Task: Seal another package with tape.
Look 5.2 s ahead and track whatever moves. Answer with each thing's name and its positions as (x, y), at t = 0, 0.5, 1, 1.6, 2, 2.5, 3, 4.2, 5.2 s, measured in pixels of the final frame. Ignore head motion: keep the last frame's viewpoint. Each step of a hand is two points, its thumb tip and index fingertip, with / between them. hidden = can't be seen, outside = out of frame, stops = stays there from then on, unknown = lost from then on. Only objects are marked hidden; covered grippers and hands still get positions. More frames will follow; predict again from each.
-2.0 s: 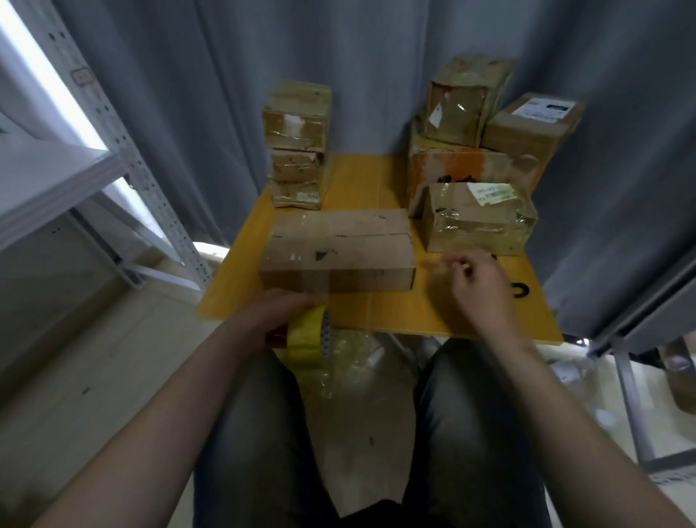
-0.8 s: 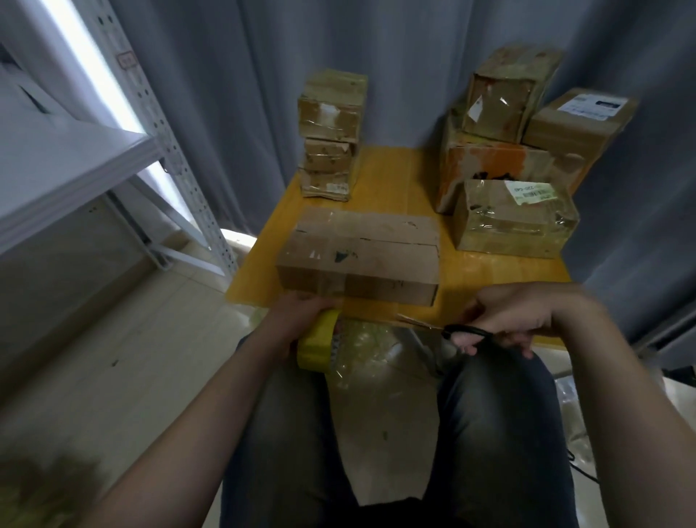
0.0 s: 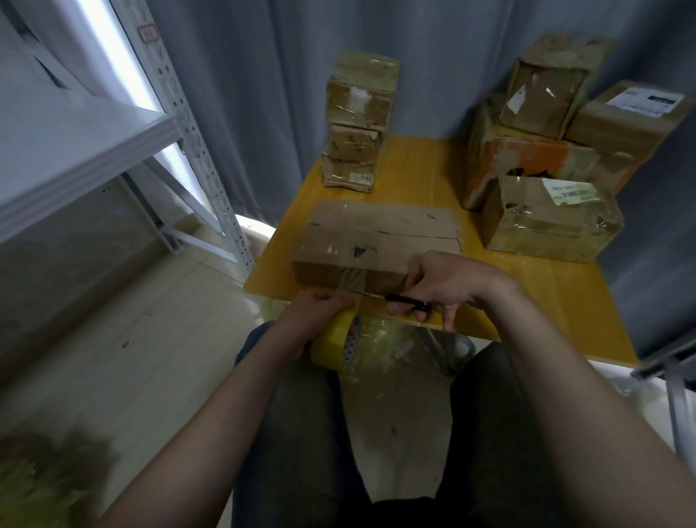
flat brown cardboard box: (376, 246) (376, 246) (376, 246) (376, 246) (377, 245) (378, 247) (359, 248) stops
yellow tape roll: (336, 341) (331, 342) (356, 349) (367, 314) (331, 328) (349, 318) (372, 287) (404, 332) (401, 335)
black-handled scissors: (391, 298) (396, 311) (471, 264) (504, 282) stops
left hand: (354, 294)/(351, 299) (355, 301)/(352, 304) (382, 311)/(380, 315) (376, 260)/(386, 278) (347, 281)/(354, 290) (356, 270)/(366, 275) (365, 252)/(381, 244) (415, 290)/(417, 309) (411, 293)/(421, 318)
right hand: (387, 309)/(400, 314) (389, 327)/(405, 322) (476, 282)/(462, 275) (452, 226)/(447, 225) (343, 265)/(333, 233) (384, 227)/(382, 209) (388, 244)/(384, 245) (405, 196)/(411, 199) (384, 232)/(399, 207)

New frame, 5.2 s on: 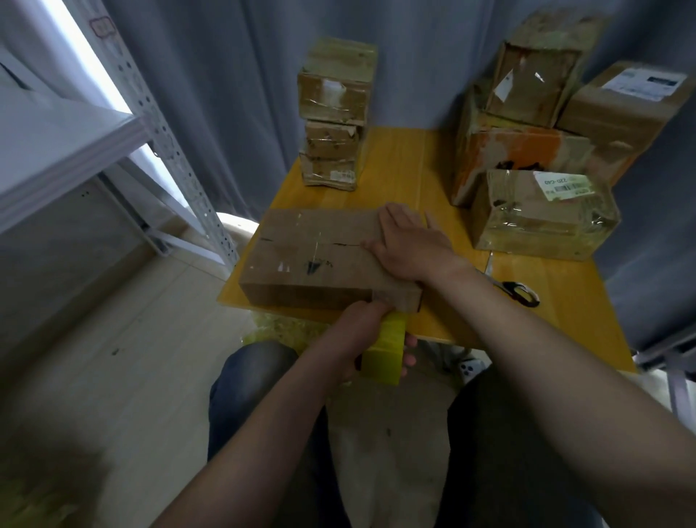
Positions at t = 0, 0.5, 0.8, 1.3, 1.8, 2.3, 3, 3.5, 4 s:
flat brown cardboard box: (333, 258) (333, 258) (333, 258) (336, 262) (334, 263) (333, 271) (343, 240) (347, 204) (340, 238)
yellow tape roll: (383, 348) (383, 346) (384, 347) (390, 353) (383, 361) (381, 392) (412, 308) (410, 233) (412, 215)
left hand: (392, 303)/(404, 329) (398, 299)/(403, 321) (392, 285)/(402, 314) (380, 288)/(394, 253) (366, 320)/(402, 258) (358, 333)/(400, 270) (382, 261)/(428, 196) (390, 195)/(429, 173) (385, 194)/(419, 176)
right hand: (365, 236)/(382, 208) (383, 188)/(383, 196) (417, 278)/(418, 339) (396, 313)/(384, 336) (383, 333)/(372, 362) (367, 376)/(362, 391) (405, 286)/(394, 301) (413, 230)/(395, 248) (413, 220)/(402, 214)

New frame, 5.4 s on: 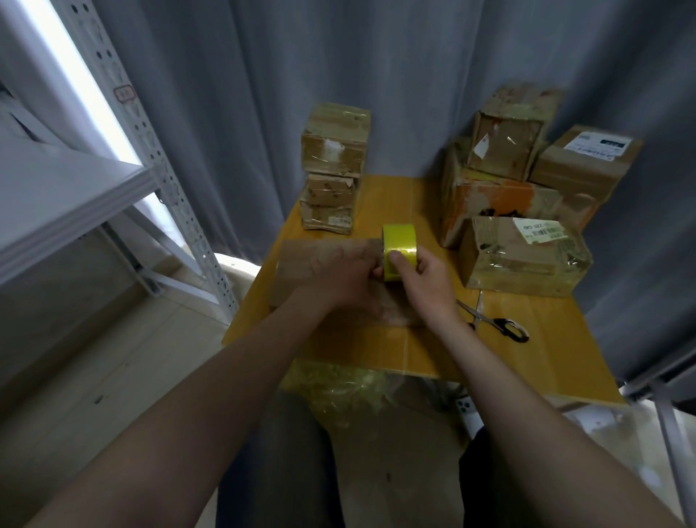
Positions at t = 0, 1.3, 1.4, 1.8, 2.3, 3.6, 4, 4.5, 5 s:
flat brown cardboard box: (344, 281) (352, 282) (351, 283) (348, 303) (346, 305) stops
yellow tape roll: (399, 253) (400, 357) (401, 360) (397, 394) (397, 398) (397, 398) (397, 400) (402, 401) (394, 404)
left hand: (384, 314)/(381, 258) (381, 321)/(379, 261) (382, 323)/(380, 262) (374, 353)/(379, 274) (373, 354)/(379, 276) (379, 353)/(375, 277) (403, 350)/(380, 367) (415, 366)/(397, 362) (387, 394)/(368, 389)
right hand: (393, 253)/(387, 257) (393, 324)/(384, 338) (394, 327)/(385, 340) (389, 359)/(381, 375) (414, 337)/(423, 332) (382, 292)/(387, 264) (385, 306)/(387, 273) (377, 322)/(388, 273) (413, 300)/(425, 304)

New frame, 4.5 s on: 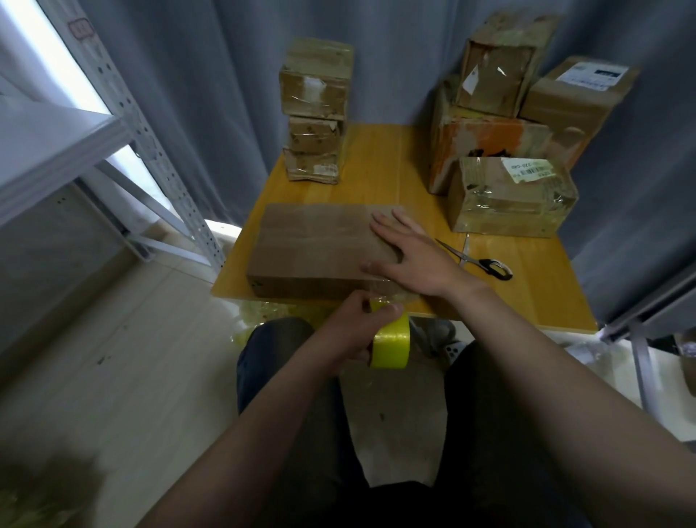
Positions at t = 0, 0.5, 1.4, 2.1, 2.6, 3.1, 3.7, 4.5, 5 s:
flat brown cardboard box: (332, 250) (332, 251) (332, 259) (341, 231) stops
yellow tape roll: (389, 337) (382, 342) (378, 362) (404, 274) (403, 239) (401, 238) (383, 179) (395, 229) (398, 281)
left hand: (400, 302)/(384, 302) (375, 331)/(356, 329) (337, 304)/(350, 253) (339, 236)/(353, 204) (360, 215)/(401, 164) (363, 206)/(412, 181) (372, 271)/(364, 200) (380, 268)/(362, 199) (369, 262)/(359, 199)
right hand: (363, 264)/(374, 218) (397, 239)/(410, 243) (376, 374)/(390, 380) (409, 264)/(431, 281) (414, 214)/(404, 235) (422, 211)/(409, 242) (382, 184)/(382, 188) (393, 204)/(388, 217) (396, 251)/(385, 265)

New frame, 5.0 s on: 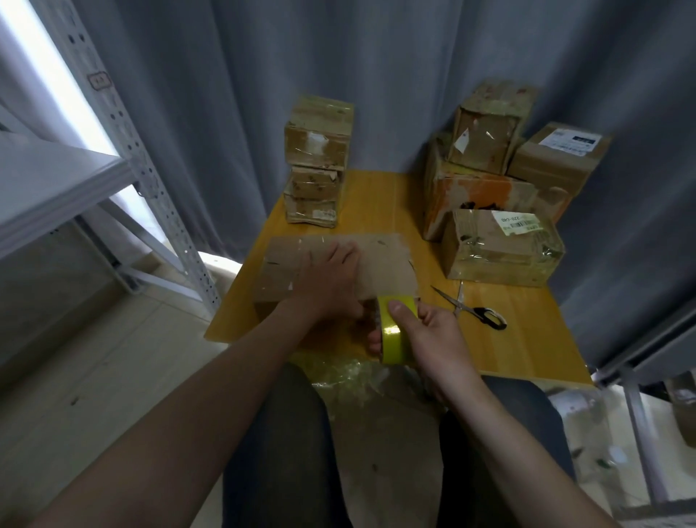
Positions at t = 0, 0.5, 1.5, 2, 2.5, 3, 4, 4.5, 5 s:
flat brown cardboard box: (337, 275) (334, 288) stops
yellow tape roll: (396, 330) (382, 376) (386, 376) (385, 382) (379, 394) (378, 394) (367, 394) (365, 395) (357, 401)
black-handled scissors: (467, 308) (467, 308) (467, 308) (467, 308) (467, 308) (467, 320) (426, 355) (416, 349) (426, 369)
left hand: (365, 307)/(357, 245) (371, 331)/(362, 259) (367, 321)/(360, 272) (400, 338)/(398, 348) (395, 349)/(394, 353) (396, 353)/(396, 356) (386, 354)/(391, 360) (380, 352)/(386, 360) (384, 367)/(384, 373)
right hand: (394, 302)/(384, 314) (381, 357)/(364, 368) (359, 255)/(378, 239) (360, 255)/(377, 239) (426, 265)/(429, 260) (455, 338)/(487, 332) (431, 369)/(440, 372) (423, 359)/(426, 355) (435, 400)/(433, 377)

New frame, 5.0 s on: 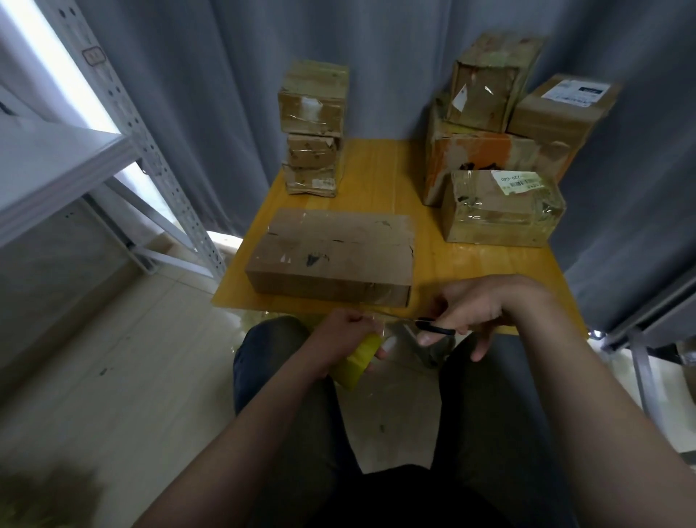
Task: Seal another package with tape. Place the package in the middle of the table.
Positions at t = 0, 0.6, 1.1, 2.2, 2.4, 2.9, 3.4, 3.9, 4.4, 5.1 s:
flat brown cardboard box: (332, 257) (332, 257) (332, 257) (337, 251) (349, 241) (336, 251) (371, 241) (379, 199) (376, 162) (375, 157)
yellow tape roll: (357, 359) (320, 341) (297, 337) (328, 251) (313, 245) (254, 249) (273, 249) (315, 240) (329, 230) (346, 228)
black-handled scissors: (420, 324) (472, 262) (465, 274) stops
left hand: (381, 326)/(381, 331) (357, 296)/(360, 313) (335, 278)/(343, 301) (311, 214)/(316, 225) (297, 207)/(309, 208) (259, 203)/(265, 215) (287, 201)/(284, 209) (314, 206)/(326, 209) (328, 196)/(342, 206) (348, 190)/(357, 203)
right hand: (427, 350)/(428, 333) (452, 272)/(465, 264) (435, 242)/(430, 239) (371, 291)/(359, 255) (356, 274)/(353, 244) (347, 316)/(319, 262) (346, 292)/(345, 243) (351, 239)/(357, 199) (351, 195)/(356, 162) (381, 151)/(375, 138)

